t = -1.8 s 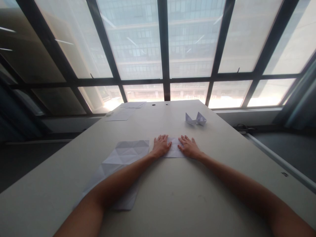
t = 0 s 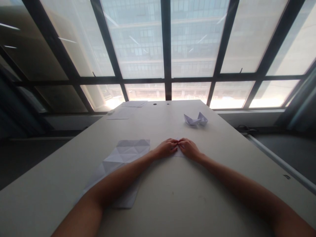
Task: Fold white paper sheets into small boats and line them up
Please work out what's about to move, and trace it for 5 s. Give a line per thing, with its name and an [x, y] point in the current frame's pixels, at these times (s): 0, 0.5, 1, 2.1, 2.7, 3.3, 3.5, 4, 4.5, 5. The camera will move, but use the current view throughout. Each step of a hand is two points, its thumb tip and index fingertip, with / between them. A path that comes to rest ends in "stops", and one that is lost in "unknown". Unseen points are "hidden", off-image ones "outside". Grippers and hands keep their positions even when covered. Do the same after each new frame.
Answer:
white paper sheet folded small: [179, 151] [182, 150] [177, 145] [180, 146] [180, 147] [179, 146] [178, 143] [178, 136] [178, 140] [179, 141]
left hand: [178, 149]/[181, 145] [181, 157]/[185, 144] [177, 146]/[178, 147] [181, 153]/[182, 141] [178, 152]/[181, 141] [179, 152]/[181, 140] [178, 149]/[180, 142] [172, 139]/[176, 137] [176, 147]/[177, 140] [180, 151]/[181, 141]
right hand: [180, 145]/[177, 145] [184, 143]/[180, 144] [178, 148]/[177, 147] [178, 146]/[179, 138] [182, 145]/[179, 137] [179, 152]/[176, 138] [179, 149]/[176, 141] [186, 140]/[180, 137] [182, 145]/[181, 138] [178, 147]/[180, 139]

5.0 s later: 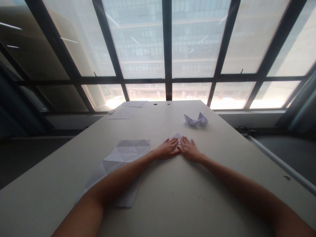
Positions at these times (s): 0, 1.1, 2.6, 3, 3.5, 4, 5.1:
left hand: [180, 152]/[181, 141] [176, 146]/[179, 145] [171, 134]/[172, 135] [172, 136]/[173, 136] [173, 138]/[174, 138] [172, 140]/[171, 139] [171, 140]/[171, 140]
right hand: [178, 147]/[180, 139] [183, 144]/[187, 141] [187, 137]/[187, 138] stops

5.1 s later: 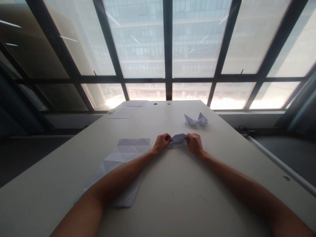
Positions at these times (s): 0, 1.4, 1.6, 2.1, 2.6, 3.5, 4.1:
left hand: [171, 140]/[171, 140] [169, 136]/[170, 133] [169, 135]/[170, 134] [172, 139]/[174, 139] [167, 136]/[169, 136] stops
right hand: [186, 138]/[186, 139] [186, 137]/[186, 139] [185, 136]/[185, 139] [183, 138]/[184, 141] [189, 132]/[186, 136] [186, 143]/[185, 142] [186, 139]/[188, 141]

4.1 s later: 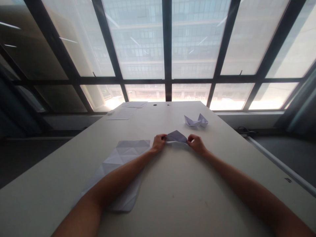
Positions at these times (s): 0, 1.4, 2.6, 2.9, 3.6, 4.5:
white paper sheet folded small: [176, 136] [175, 136] [176, 133] [178, 140] [178, 144] [181, 145]
left hand: [167, 138]/[169, 136] [165, 137]/[168, 135] [166, 136]/[169, 134] [168, 140]/[170, 136] [175, 148]/[179, 140] [179, 152]/[183, 144]
right hand: [187, 141]/[188, 142] [191, 143]/[187, 143] [190, 135]/[189, 141] [190, 138]/[191, 144] [178, 149]/[178, 140] [182, 145]/[182, 137]

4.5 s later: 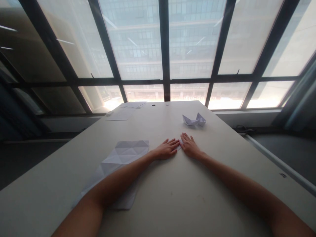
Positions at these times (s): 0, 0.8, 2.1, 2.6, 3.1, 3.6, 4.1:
left hand: [177, 151]/[182, 143] [174, 144]/[176, 144] [169, 143]/[174, 139] [169, 137]/[173, 133] [167, 141]/[173, 139] [175, 146]/[177, 139] [174, 145]/[176, 139]
right hand: [181, 144]/[181, 136] [181, 144]/[181, 138] [181, 144]/[178, 139] [179, 141]/[178, 137] [182, 144]/[174, 141] [177, 147]/[174, 140] [178, 149]/[172, 142]

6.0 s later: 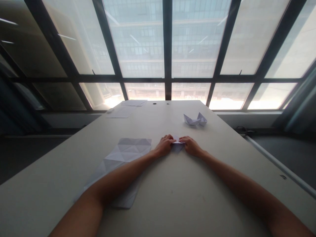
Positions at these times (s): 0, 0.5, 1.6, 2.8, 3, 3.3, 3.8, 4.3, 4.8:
white paper sheet folded small: [178, 144] [177, 143] [177, 143] [177, 136] [176, 137] [177, 141] stops
left hand: [174, 143]/[178, 142] [172, 140]/[174, 134] [179, 151]/[178, 138] [172, 137]/[177, 135] [171, 139]/[176, 136] [174, 146]/[178, 139] [177, 148]/[176, 139] [174, 144]/[173, 136] [176, 145]/[175, 141]
right hand: [185, 144]/[178, 143] [183, 140]/[181, 140] [179, 148]/[176, 138] [183, 138]/[177, 135] [184, 139]/[177, 136] [184, 144]/[176, 141] [178, 148]/[178, 140] [180, 147]/[182, 139] [178, 145]/[179, 142]

